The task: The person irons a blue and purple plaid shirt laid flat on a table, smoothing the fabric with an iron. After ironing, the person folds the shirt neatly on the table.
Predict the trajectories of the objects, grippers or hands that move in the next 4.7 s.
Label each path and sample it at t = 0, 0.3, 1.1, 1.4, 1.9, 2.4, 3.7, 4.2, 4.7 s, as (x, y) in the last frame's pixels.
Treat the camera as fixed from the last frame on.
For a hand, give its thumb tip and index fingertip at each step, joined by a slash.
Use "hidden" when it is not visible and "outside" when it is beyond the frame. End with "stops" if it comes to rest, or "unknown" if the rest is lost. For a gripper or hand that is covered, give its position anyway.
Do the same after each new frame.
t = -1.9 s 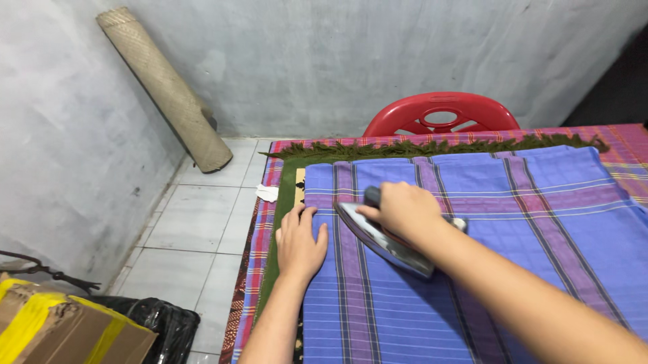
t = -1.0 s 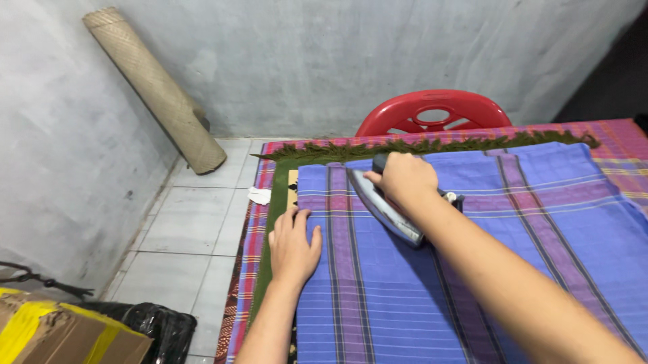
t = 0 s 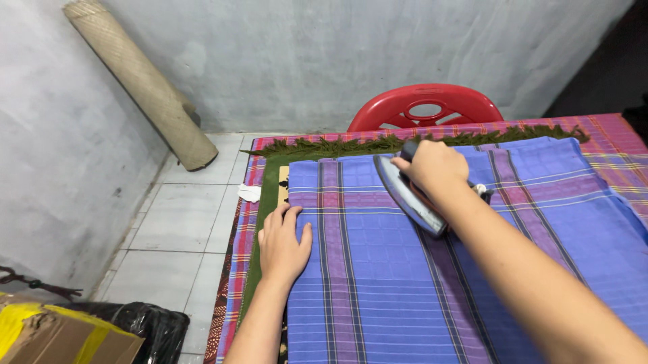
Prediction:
gray clothes iron: (419, 193) (443, 239) (452, 204) (446, 240) (404, 274) (546, 277) (551, 254) (520, 186) (523, 197)
left hand: (308, 225)/(298, 208) (307, 227)/(296, 209) (309, 225)/(299, 208) (310, 226)/(299, 209) (307, 225)/(299, 209) (308, 224)/(299, 208) (387, 202)/(365, 181) (387, 201)/(367, 179) (389, 200)/(370, 178)
right hand: (390, 163)/(423, 162) (410, 208)/(448, 204) (422, 174)/(458, 174) (411, 222)/(435, 213) (371, 262)/(399, 247) (505, 251)/(538, 247) (514, 214)/(552, 219) (495, 151)/(527, 158) (494, 166)/(527, 169)

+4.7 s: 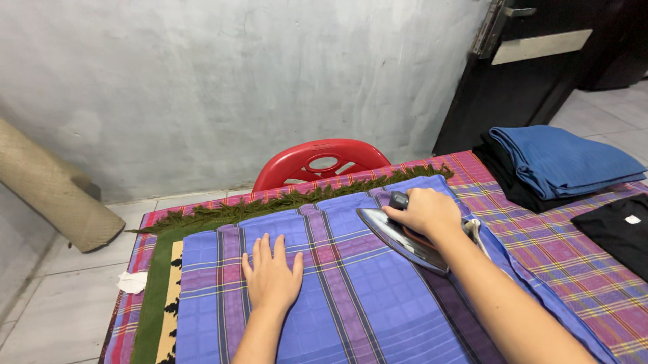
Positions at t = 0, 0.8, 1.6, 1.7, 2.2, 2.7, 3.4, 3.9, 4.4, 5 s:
gray clothes iron: (412, 236) (413, 226) (411, 219) (407, 223) (340, 232) (395, 222) (447, 218) (457, 206) (508, 252) outside
left hand: (299, 255)/(278, 235) (299, 251)/(280, 233) (300, 251)/(281, 233) (300, 250)/(282, 232) (300, 249)/(274, 229) (298, 249)/(278, 231) (298, 248)/(279, 230) (298, 250)/(279, 231) (307, 258)/(290, 233) outside/(257, 359)
right hand: (384, 211)/(412, 209) (386, 209)/(413, 203) (386, 195)/(413, 195) (384, 197)/(413, 199) (316, 207)/(345, 205) (367, 200)/(398, 198) (423, 193)/(455, 194) (435, 179)/(468, 184) (478, 215)/(514, 221) (619, 310)/outside

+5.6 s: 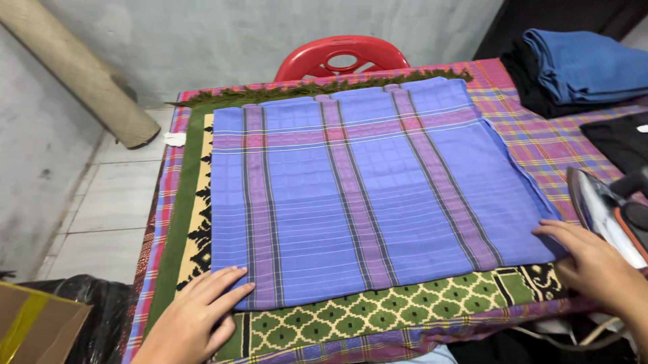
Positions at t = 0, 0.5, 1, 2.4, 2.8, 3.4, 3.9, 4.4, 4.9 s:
blue and purple plaid garment: (354, 192) (353, 191) (355, 223) (347, 208) (344, 203) (344, 203) (344, 203) (344, 203) (339, 212)
left hand: (229, 316)/(247, 283) (216, 300)/(222, 282) (165, 298)/(177, 298) (204, 240)/(189, 211) (268, 243)/(247, 216) (277, 238)/(237, 212) (341, 222)/(312, 185) (284, 161)/(272, 137) (236, 158)/(235, 144)
right hand: (559, 264)/(539, 232) (563, 235)/(563, 223) (603, 221)/(600, 209) (535, 240)/(565, 221) (514, 225)/(541, 212) (451, 232)/(472, 200) (390, 227)/(398, 190) (435, 156)/(437, 131) (447, 152)/(450, 141)

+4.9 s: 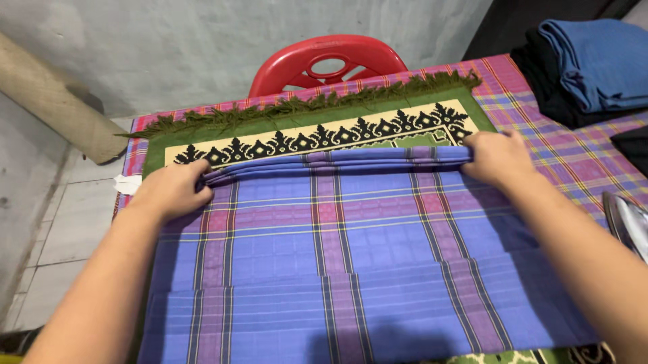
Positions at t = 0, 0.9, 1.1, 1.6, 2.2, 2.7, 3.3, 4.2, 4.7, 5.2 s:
gray clothes iron: (632, 226) (632, 226) (632, 226) (632, 226) (632, 226) (632, 226) (632, 226) (632, 226) (587, 237) (519, 254)
blue and purple plaid garment: (336, 258) (354, 291) (353, 283) (353, 281) (353, 281) (357, 279) (359, 286) (381, 247) stops
left hand: (208, 189)/(207, 171) (167, 330)/(161, 313) (167, 333)/(162, 313) (128, 315)/(120, 290) (273, 245)/(236, 217) (198, 268)/(155, 260) (185, 289)/(188, 270) (189, 279)/(158, 252) (194, 230)/(181, 220) (188, 223)/(185, 230)
right hand: (467, 167)/(470, 153) (576, 276)/(570, 276) (572, 278)/(565, 275) (560, 272)/(538, 250) (433, 228)/(455, 192) (544, 241)/(582, 240) (542, 263)/(580, 244) (608, 188)/(646, 155) unknown

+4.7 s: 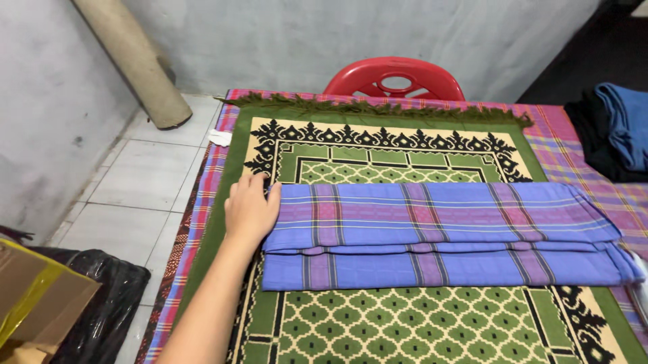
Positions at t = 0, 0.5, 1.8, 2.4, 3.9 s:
gray clothes iron: (634, 275) (551, 243) (333, 211) (334, 210) (361, 218)
left hand: (278, 184)/(265, 176) (273, 178)/(266, 185) (278, 189)/(264, 203) (274, 183)/(265, 197) (319, 211)/(304, 185)

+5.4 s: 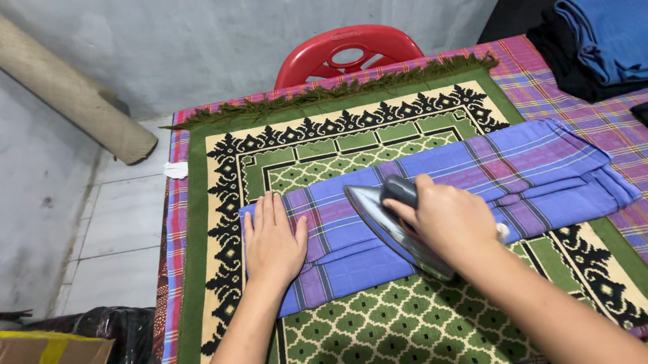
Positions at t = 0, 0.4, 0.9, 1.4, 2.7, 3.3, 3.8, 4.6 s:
gray clothes iron: (405, 226) (379, 195) (434, 230) (400, 194) (502, 209) (483, 177) (543, 180) (638, 184)
left hand: (303, 218)/(272, 194) (301, 217)/(272, 192) (304, 218)/(273, 194) (306, 218)/(276, 194) (385, 199)/(353, 171) (385, 200)/(353, 172) (382, 201)/(352, 173) (381, 204)/(351, 175)
right hand: (387, 203)/(424, 197) (358, 169)/(390, 162) (416, 208)/(455, 201) (374, 169)/(405, 160) (483, 180)/(524, 177) (466, 144)/(503, 143) (528, 144)/(576, 147) (628, 145)/outside

